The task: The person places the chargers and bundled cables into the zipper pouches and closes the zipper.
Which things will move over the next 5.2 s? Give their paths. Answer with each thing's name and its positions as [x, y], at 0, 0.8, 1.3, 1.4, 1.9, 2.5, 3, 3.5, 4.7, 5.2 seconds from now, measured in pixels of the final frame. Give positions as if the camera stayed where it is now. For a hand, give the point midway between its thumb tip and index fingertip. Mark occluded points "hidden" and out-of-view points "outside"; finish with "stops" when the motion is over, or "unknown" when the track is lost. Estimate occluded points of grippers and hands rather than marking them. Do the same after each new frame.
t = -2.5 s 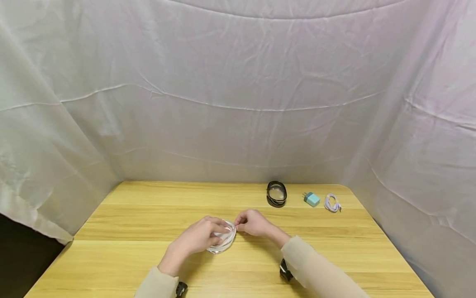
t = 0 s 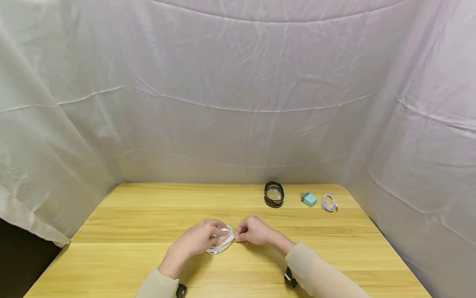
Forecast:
right hand: [238, 240] [235, 233] [233, 230] [233, 230] [234, 231] [235, 233] [235, 234] [236, 235] [236, 242] [235, 240]

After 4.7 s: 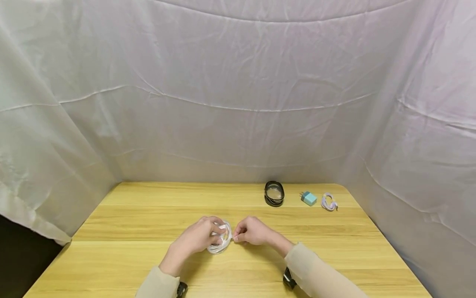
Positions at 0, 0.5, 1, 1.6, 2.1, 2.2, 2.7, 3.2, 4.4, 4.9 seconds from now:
right hand: [236, 240] [235, 238] [234, 234] [232, 230] [233, 232] [234, 232] [234, 233] [234, 235] stops

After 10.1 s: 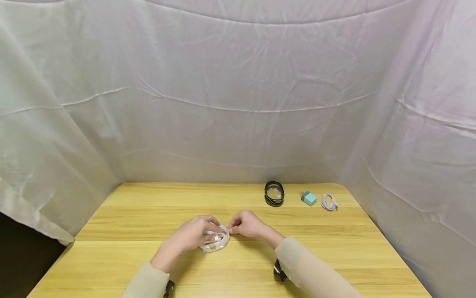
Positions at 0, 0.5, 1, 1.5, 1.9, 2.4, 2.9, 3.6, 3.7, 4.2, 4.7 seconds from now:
right hand: [231, 231] [232, 233] [233, 235] [234, 238] [234, 241] [234, 239] stops

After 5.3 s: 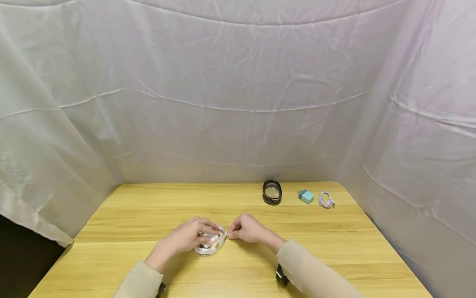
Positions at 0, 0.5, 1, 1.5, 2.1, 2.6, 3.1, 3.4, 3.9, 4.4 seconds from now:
clear round zipper pouch with white charger and cable: [210, 240] [211, 239] [211, 240] [210, 240] [211, 240] [210, 240] [209, 239] [210, 235] [209, 223] [203, 220]
left hand: [217, 238] [217, 238] [216, 238] [217, 238] [217, 238] [215, 234] [210, 231] [211, 229] [208, 218] [202, 216]
right hand: [231, 237] [231, 238] [230, 240] [229, 242] [229, 242] [227, 237] [223, 234] [223, 229] [220, 214] [214, 210]

